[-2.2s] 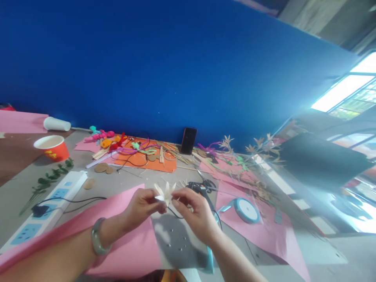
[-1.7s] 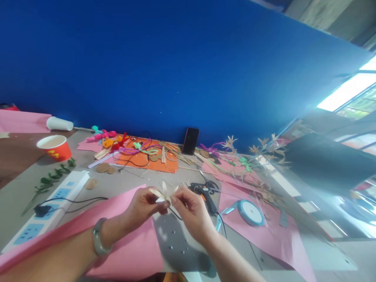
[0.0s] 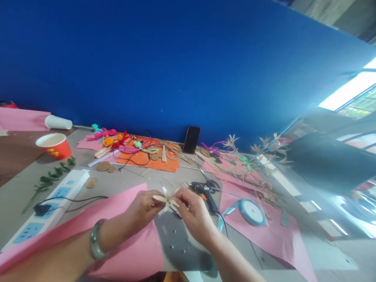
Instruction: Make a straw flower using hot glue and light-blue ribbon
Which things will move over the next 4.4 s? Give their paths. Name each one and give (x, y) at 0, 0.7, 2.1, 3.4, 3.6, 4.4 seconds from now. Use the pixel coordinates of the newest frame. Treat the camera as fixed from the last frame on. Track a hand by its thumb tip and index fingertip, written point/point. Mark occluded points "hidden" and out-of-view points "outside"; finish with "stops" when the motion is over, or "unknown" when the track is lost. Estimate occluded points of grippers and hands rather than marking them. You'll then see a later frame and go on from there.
pale straw flower: (167, 200) (165, 196) (163, 176) (171, 176) (172, 179) (173, 181)
left hand: (164, 201)/(165, 211) (163, 198)/(164, 205) (170, 184)/(171, 192) (173, 182)/(171, 188) (174, 182)/(170, 189) (175, 186)/(171, 192)
right hand: (173, 196)/(174, 208) (173, 200)/(169, 205) (170, 190)/(168, 191) (173, 186)/(172, 190) stops

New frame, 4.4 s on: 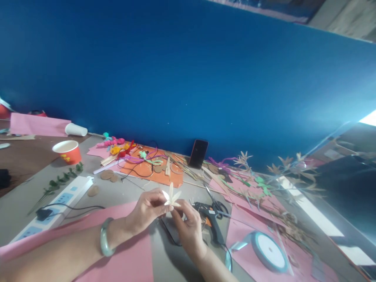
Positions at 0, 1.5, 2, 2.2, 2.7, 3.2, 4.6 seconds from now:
pale straw flower: (172, 200) (169, 202) (171, 204) (171, 205) (171, 206) (174, 210) (173, 227)
left hand: (172, 206)/(168, 212) (165, 201)/(168, 202) (166, 204)/(168, 206) (167, 204)/(168, 206) (167, 205)/(168, 208) (168, 210)/(171, 214) (173, 222)/(175, 227)
right hand: (173, 207)/(169, 211) (170, 211)/(174, 223) (170, 211)/(175, 220) (176, 208)/(179, 216) (178, 206)/(180, 214) (180, 203)/(181, 211) (174, 217)/(174, 216)

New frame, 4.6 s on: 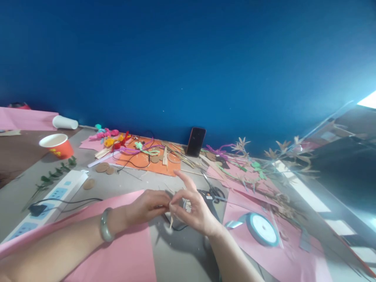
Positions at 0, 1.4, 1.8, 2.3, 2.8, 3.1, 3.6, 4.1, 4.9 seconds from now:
pale straw flower: (171, 215) (166, 181) (169, 183) (169, 185) (169, 188) (170, 191) (166, 193) (169, 191) (171, 181)
left hand: (171, 209)/(174, 214) (168, 188)/(163, 192) (168, 191)/(166, 197) (169, 192)/(167, 196) (170, 196)/(165, 198) (170, 200)/(166, 199) (170, 201)/(163, 200) (171, 200)/(163, 197) (169, 193)/(168, 199)
right hand: (172, 205)/(171, 204) (170, 196)/(169, 192) (168, 195)/(168, 199) (168, 196)/(168, 200) (167, 198)/(167, 203) (167, 199)/(167, 204) (167, 200)/(166, 206) (169, 198)/(169, 203) (170, 191)/(169, 195)

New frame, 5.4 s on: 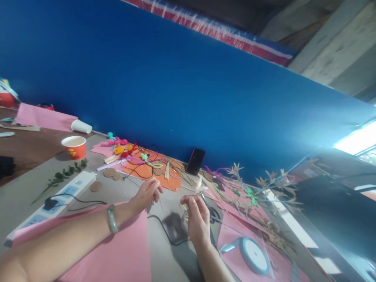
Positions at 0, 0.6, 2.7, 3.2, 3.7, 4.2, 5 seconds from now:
pale straw flower: (197, 188) (191, 191) hidden hidden (182, 194) (183, 194) (172, 196)
left hand: (160, 180)/(161, 189) (167, 188)/(165, 191) (163, 181)/(165, 191) (166, 186)/(161, 188) (164, 180)/(165, 202) (169, 193)/(169, 185) (174, 202)/(181, 209)

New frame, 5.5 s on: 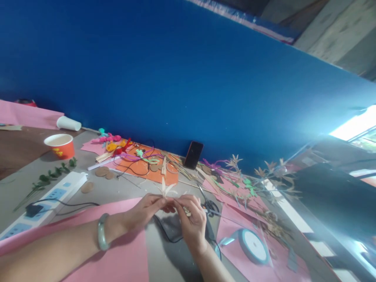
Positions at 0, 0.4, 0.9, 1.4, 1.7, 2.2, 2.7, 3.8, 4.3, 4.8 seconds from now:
left hand: (171, 198)/(178, 208) (170, 200)/(178, 205) (172, 200)/(175, 210) (169, 205)/(166, 220) (168, 205)/(167, 220) (167, 195)/(173, 203) (168, 196)/(174, 207) (164, 198)/(169, 203) (165, 202)/(170, 207) (165, 203)/(169, 209)
right hand: (176, 202)/(174, 203) (180, 200)/(179, 205) (176, 205)/(175, 208) (172, 204)/(170, 212) (178, 198)/(176, 205) (178, 198)/(179, 202) (176, 202)/(174, 205) (265, 166)/(267, 182) unknown

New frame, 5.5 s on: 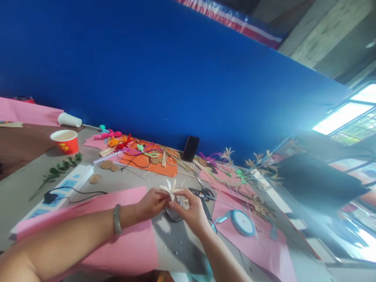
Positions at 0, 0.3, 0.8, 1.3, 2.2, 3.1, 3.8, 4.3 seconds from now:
pale straw flower: (171, 190) (171, 190) (175, 187) (176, 190) (172, 190) (171, 198) (169, 192) (169, 210)
left hand: (172, 198)/(170, 208) (172, 197)/(169, 210) (174, 194)/(174, 197) (172, 195)/(174, 197) (170, 195)/(170, 201) (167, 200)/(168, 203) (166, 195)/(164, 199) (168, 215)/(163, 217)
right hand: (172, 201)/(172, 196) (173, 195)/(174, 196) (174, 191)/(176, 192) (173, 194)/(174, 194) (168, 196)/(170, 196) (176, 189)/(173, 192) (209, 174)/(204, 177) (201, 175)/(182, 185)

